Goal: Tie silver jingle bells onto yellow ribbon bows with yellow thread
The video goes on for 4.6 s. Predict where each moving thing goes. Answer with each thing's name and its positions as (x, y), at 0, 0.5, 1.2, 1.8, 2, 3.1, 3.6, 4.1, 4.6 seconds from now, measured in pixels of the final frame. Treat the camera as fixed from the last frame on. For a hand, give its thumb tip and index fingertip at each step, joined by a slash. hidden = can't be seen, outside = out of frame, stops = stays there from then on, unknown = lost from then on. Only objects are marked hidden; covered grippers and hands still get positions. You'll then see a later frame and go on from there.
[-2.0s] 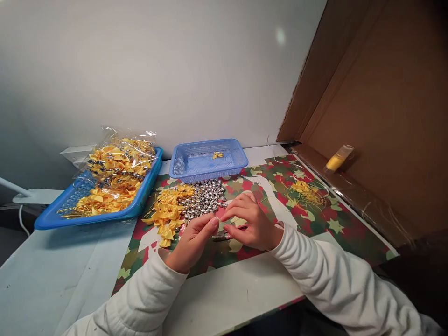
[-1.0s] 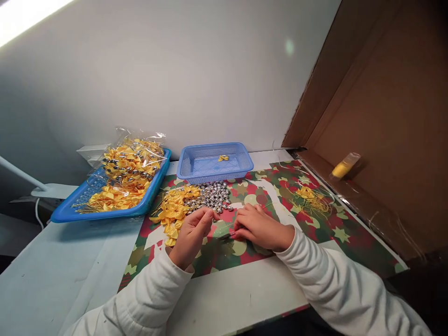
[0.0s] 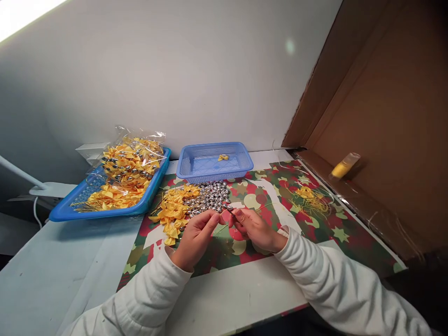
thread snips: (234, 214) (236, 212) (234, 215) (234, 215) (234, 212) (227, 250) stops
length of yellow thread: (224, 223) (224, 224) (225, 224) (225, 224) (223, 221) (264, 229) (266, 230) (238, 256) (235, 266)
left hand: (221, 215)/(222, 227) (220, 214)/(221, 228) (222, 215)/(222, 228) (221, 215)/(222, 229) (215, 210)/(217, 223) (259, 299)/(235, 316) (249, 282)/(249, 293) (184, 198)/(188, 189) (187, 193)/(190, 191)
right hand: (236, 207)/(230, 227) (238, 205)/(233, 223) (235, 209)/(231, 227) (235, 207)/(232, 226) (234, 210)/(234, 219) (286, 164)/(290, 175) (283, 173)/(290, 185) (243, 212)/(239, 218) (231, 222)/(231, 228)

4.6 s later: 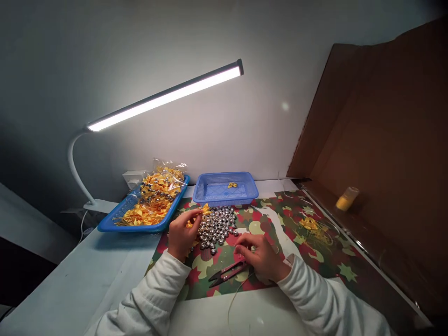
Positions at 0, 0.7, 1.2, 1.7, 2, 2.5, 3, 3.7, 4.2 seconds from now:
yellow ribbon bow: (204, 212) (236, 236) (231, 243) (225, 233) (229, 237) (230, 240) (233, 246) (233, 250) (234, 252)
length of yellow thread: (238, 289) (235, 299) stops
left hand: (202, 215)/(204, 213) (232, 246)/(236, 246) (232, 239)/(229, 246) (229, 239)/(225, 235) (232, 244)/(222, 236) (233, 249)/(225, 243) (233, 260)/(230, 245) stops
right hand: (236, 245)/(236, 251) (239, 239)/(237, 241) (236, 249)/(231, 250) (244, 244)/(240, 246) (241, 245)/(238, 248) (242, 247)/(238, 250) (242, 253)/(239, 258) (241, 255)/(239, 261) (242, 255)/(240, 262)

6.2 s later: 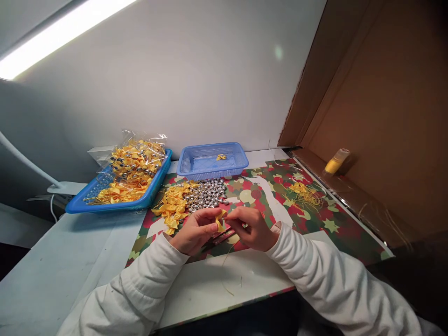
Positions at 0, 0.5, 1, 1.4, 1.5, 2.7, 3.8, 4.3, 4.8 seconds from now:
yellow ribbon bow: (221, 219) (220, 220) (221, 220) (221, 221) (222, 221) (223, 215) (229, 223) (227, 228) (224, 214)
length of yellow thread: (224, 262) (224, 262) (224, 262) (224, 263) (224, 262) (223, 263) (226, 252) (268, 222) (324, 181)
left hand: (218, 227)/(218, 213) (218, 227)/(218, 213) (218, 227)/(218, 213) (218, 228)/(218, 214) (219, 228)/(219, 214) (226, 224)/(226, 208) (234, 229)/(237, 214) (232, 233)/(237, 220) (219, 212)/(231, 203)
right hand: (230, 221)/(227, 226) (230, 221)/(227, 226) (229, 221)/(226, 225) (229, 222)/(226, 226) (228, 222)/(225, 227) (225, 216)/(222, 221) (249, 193)/(247, 197) unknown

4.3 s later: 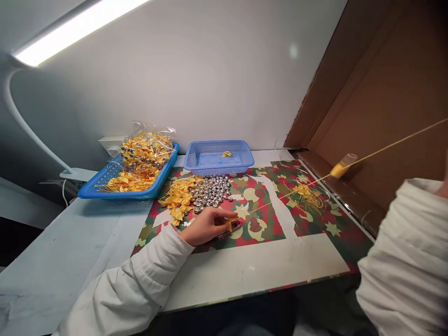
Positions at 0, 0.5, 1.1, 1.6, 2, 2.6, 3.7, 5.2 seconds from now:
yellow ribbon bow: (230, 223) (229, 210) (229, 210) (229, 210) (229, 210) (230, 211) (240, 201) (240, 201)
silver jingle bell: hidden hidden (233, 191) (238, 196) (239, 200) (265, 217) hidden hidden
length of yellow thread: (275, 219) (335, 183) (271, 240) (274, 245) (275, 246) (274, 205) (255, 229) (256, 230)
left hand: (235, 229)/(240, 217) (223, 207)/(236, 200) (233, 189)/(234, 190) (239, 198)/(238, 192) (242, 199)/(239, 199) (232, 215)/(226, 213) (243, 205)/(237, 210) (243, 203)/(236, 208)

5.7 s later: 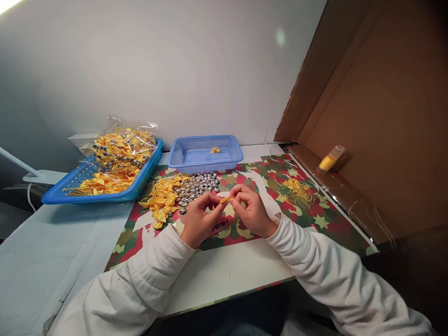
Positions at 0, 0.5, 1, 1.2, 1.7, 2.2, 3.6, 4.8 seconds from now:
silver jingle bell: hidden hidden hidden hidden hidden (251, 220) hidden (223, 206)
length of yellow thread: (242, 229) (242, 229) (242, 229) (242, 229) (243, 229) (240, 187) (239, 224) (241, 225)
right hand: (232, 199)/(240, 212) (231, 198)/(235, 211) (226, 218)/(235, 197) (224, 217)/(234, 197) (228, 202)/(227, 199) (247, 157)/(247, 162) (220, 203)/(225, 199) (221, 201)/(227, 211)

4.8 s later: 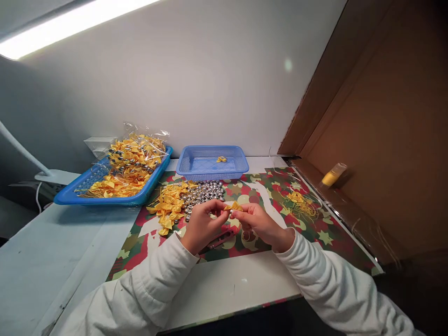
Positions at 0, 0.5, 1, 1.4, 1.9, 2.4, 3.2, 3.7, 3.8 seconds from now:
yellow ribbon bow: (233, 207) (232, 218) (233, 222) (228, 209) (233, 213) (234, 214) (232, 214) stops
silver jingle bell: (230, 216) (229, 223) (227, 225) (222, 210) hidden hidden hidden hidden hidden
length of yellow thread: (248, 236) (262, 203) (255, 190) (252, 194) (255, 195) (256, 196) (243, 212) (251, 198) (251, 198)
left hand: (228, 211)/(228, 214) (232, 216)/(227, 218) (233, 218)/(233, 215) (226, 207)/(218, 202) (240, 223)/(235, 219) (233, 211)/(230, 222) (233, 207)/(225, 223) (233, 207)/(228, 222) (234, 207)/(229, 222)
right hand: (230, 211)/(234, 221) (295, 160)/(297, 157) (273, 151)/(277, 152) (229, 216)/(232, 221) (235, 210)/(240, 220) (239, 208)/(244, 220) (237, 213)/(256, 225) (238, 213)/(257, 231) (238, 213)/(255, 232)

